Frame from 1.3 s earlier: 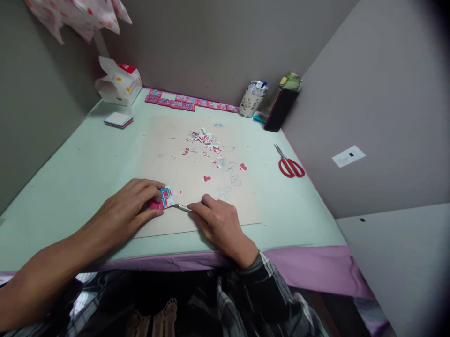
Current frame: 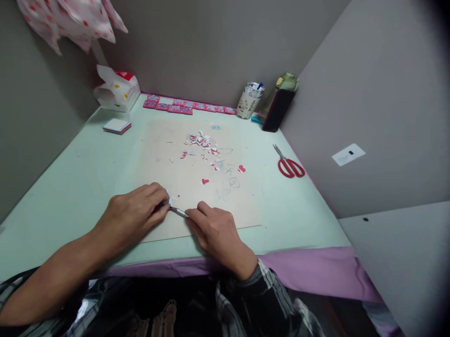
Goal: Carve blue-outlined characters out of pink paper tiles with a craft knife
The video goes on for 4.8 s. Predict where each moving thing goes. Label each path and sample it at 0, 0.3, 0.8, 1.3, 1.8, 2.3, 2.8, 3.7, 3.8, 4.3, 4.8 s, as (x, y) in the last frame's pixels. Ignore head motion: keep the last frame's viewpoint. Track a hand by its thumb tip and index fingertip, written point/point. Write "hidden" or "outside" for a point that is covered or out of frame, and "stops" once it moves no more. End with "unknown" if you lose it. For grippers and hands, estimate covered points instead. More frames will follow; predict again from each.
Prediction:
pink paper tile with blue-outlined character: (170, 201) (160, 204) (159, 206) (159, 206) (160, 206) (161, 208) (162, 208) (164, 212) stops
silver craft knife: (181, 213) (182, 215) (181, 216) (177, 212) (176, 214) (177, 213) (176, 211) (181, 211) (181, 210) (179, 209) (189, 201)
left hand: (167, 203)/(164, 206) (163, 211)/(155, 204) (164, 210)/(155, 208) (163, 209)/(154, 206) (165, 211)/(156, 208) (165, 210)/(155, 210) (170, 211)/(159, 196) (170, 212)/(157, 207) stops
right hand: (190, 219)/(187, 217) (190, 220)/(188, 219) (190, 223)/(183, 218) (187, 220)/(179, 215) (188, 221)/(179, 217) (190, 226)/(178, 214) (189, 224)/(178, 213) (188, 218)/(180, 211) (189, 217)/(180, 210) (188, 220)/(181, 211) (196, 205)/(189, 199)

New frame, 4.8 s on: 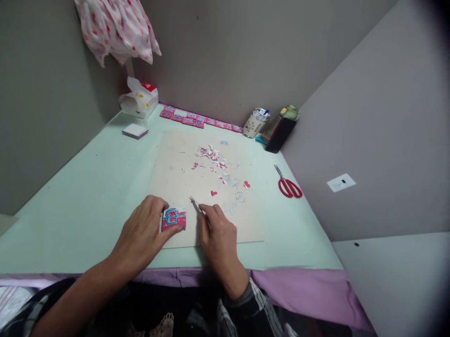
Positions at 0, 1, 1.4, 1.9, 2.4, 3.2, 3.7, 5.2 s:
silver craft knife: (198, 210) (210, 209) (191, 228) (190, 230) (190, 221) (188, 221) (187, 223) (193, 228)
left hand: (178, 220)/(167, 213) (169, 222)/(172, 205) (172, 221)/(171, 205) (171, 222)/(171, 205) (171, 221)/(171, 207) (172, 222)/(171, 207) (172, 222)/(172, 208) (177, 220)/(172, 205)
right hand: (205, 214)/(198, 208) (218, 215)/(209, 206) (201, 236)/(192, 228) (201, 237)/(192, 229) (202, 232)/(194, 221) (198, 233)/(191, 221) (197, 232)/(190, 222) (204, 236)/(196, 228)

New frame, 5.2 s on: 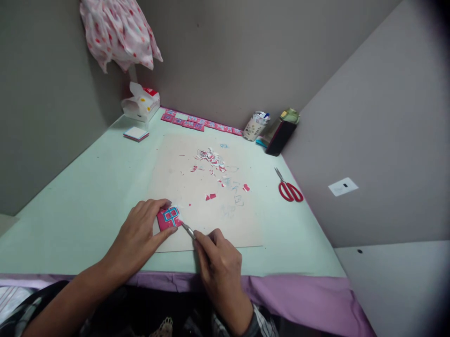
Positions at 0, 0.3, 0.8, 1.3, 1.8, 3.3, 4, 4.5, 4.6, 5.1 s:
right hand: (201, 240)/(193, 232) (200, 239)/(193, 232) (204, 240)/(196, 232) (201, 238)/(195, 234) (201, 238)/(192, 230) (199, 231)/(187, 227) (200, 229)/(189, 226) (200, 226)/(190, 224) stops

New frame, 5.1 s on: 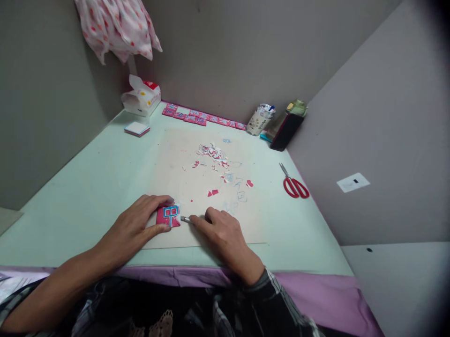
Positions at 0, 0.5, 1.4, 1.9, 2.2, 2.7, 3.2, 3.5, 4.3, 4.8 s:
right hand: (201, 219)/(192, 219) (203, 219)/(193, 218) (204, 228)/(195, 223) (200, 233)/(192, 222) (196, 232)/(189, 224) (197, 231)/(189, 226) (198, 231)/(189, 223) (199, 229)/(187, 222) (193, 225)/(186, 220) (191, 221)/(185, 219)

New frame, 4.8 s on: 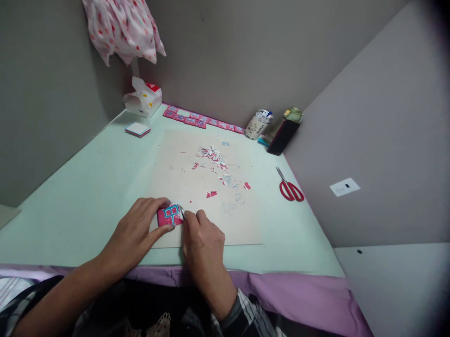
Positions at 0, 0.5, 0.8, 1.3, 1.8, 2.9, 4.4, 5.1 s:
silver craft knife: (184, 214) (186, 210) (186, 208) (190, 228) (188, 229) (188, 225) stops
right hand: (190, 221)/(184, 220) (182, 216)/(186, 214) (190, 215)/(188, 215) (195, 232)/(193, 227) (201, 233)/(192, 230) (195, 228)/(190, 227) (196, 224)/(192, 224) (196, 224)/(193, 224)

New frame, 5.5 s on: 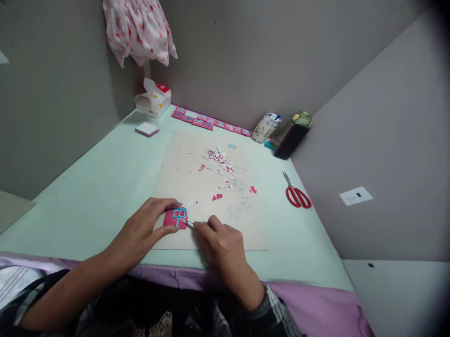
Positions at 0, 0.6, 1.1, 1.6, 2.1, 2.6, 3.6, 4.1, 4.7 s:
pink paper tile with blue-outlined character: (176, 218) (176, 219) (176, 220) (178, 215) (183, 216) (184, 217) (187, 212) (192, 214) (189, 219)
silver craft knife: (191, 225) (193, 228) (231, 214) (214, 208) (203, 208) (203, 208) (206, 208) (215, 206) (211, 237)
left hand: (176, 221)/(178, 206) (176, 221)/(178, 206) (175, 224)/(177, 205) (177, 220)/(179, 198) (183, 224)/(180, 199) (184, 223)/(182, 200) (178, 214)/(183, 196) (181, 223)/(180, 213) (183, 223)/(190, 202)
right hand: (200, 228)/(195, 227) (205, 233)/(198, 233) (236, 221)/(230, 218) (211, 217)/(211, 203) (190, 220)/(194, 198) (192, 220)/(193, 201) (195, 217)/(194, 202) (215, 213)/(209, 204) (221, 249)/(213, 236)

